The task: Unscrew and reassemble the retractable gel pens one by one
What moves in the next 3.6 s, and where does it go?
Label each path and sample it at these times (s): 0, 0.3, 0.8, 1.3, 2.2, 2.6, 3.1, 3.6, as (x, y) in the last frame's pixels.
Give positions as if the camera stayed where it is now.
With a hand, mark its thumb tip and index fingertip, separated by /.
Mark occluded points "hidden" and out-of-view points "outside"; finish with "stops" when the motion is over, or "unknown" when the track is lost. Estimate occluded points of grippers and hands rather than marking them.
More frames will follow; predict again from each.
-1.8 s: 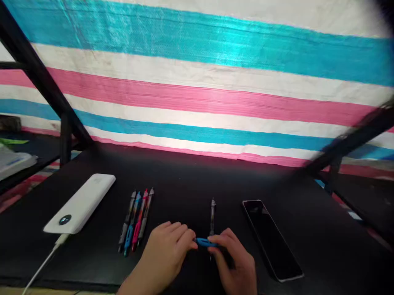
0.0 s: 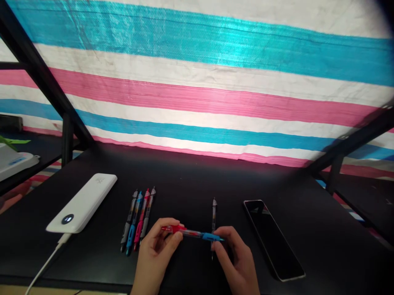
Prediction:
left hand: (183, 231)/(179, 225) (182, 230)/(178, 225) (180, 231)/(176, 225) (174, 225)/(170, 220) (173, 227)/(169, 221) (175, 228)/(170, 222) (184, 232)/(180, 229) (179, 230)/(175, 226)
right hand: (217, 238)/(213, 240) (216, 238)/(213, 237) (215, 237)/(211, 241) (226, 239)/(225, 241) (234, 243)/(233, 246) (231, 243)/(230, 245) (220, 242)/(212, 249) (216, 242)/(217, 232)

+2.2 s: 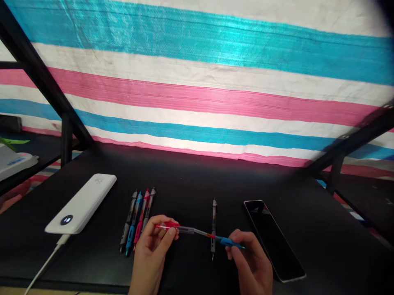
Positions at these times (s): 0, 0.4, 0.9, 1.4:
left hand: (173, 227)/(169, 221) (175, 228)/(171, 222) (184, 232)/(180, 229) (179, 230)/(175, 226)
right hand: (234, 243)/(234, 246) (231, 243)/(230, 245) (220, 242)/(212, 249) (216, 242)/(217, 232)

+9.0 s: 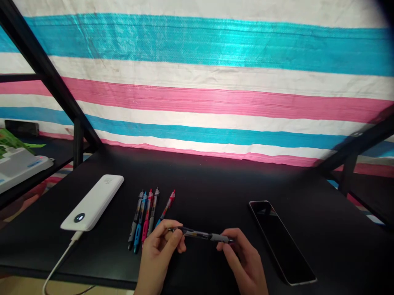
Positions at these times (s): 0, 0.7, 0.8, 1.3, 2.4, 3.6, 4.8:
right hand: (227, 238)/(220, 248) (229, 233)/(225, 251) (228, 233)/(226, 254) (226, 233)/(221, 244) (248, 237)/(246, 237) (228, 242)/(226, 240) (222, 240)/(220, 239)

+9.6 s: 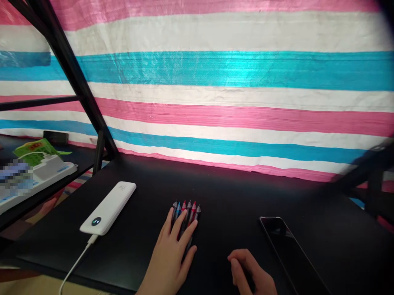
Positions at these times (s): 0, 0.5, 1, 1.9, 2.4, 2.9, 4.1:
red gel pen with blue grip: (191, 217) (225, 234) (223, 246) stops
gray gel pen: (195, 223) (230, 238) (228, 251) stops
gray gel pen: (173, 213) (204, 225) (206, 217) stops
blue gel pen: (177, 213) (209, 224) stops
red gel pen: (183, 210) (215, 222) (216, 237) stops
gray gel pen with red ink: (187, 216) (220, 232) (220, 238) stops
left hand: (186, 242)/(197, 221) (219, 264)/(231, 240) (221, 261)/(227, 238) (221, 262)/(228, 240) (219, 262)/(228, 240) (219, 259)/(227, 241) (192, 223)/(198, 205)

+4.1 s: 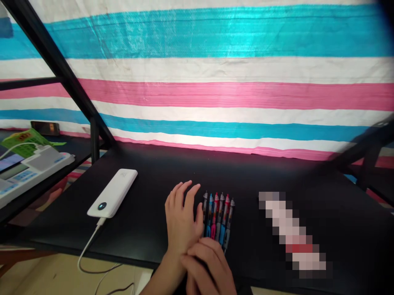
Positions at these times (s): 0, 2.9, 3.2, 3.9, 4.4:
left hand: (195, 202)/(200, 186) (204, 205)/(212, 188) (200, 204)/(206, 189) (198, 210)/(201, 199) (200, 210)/(201, 200)

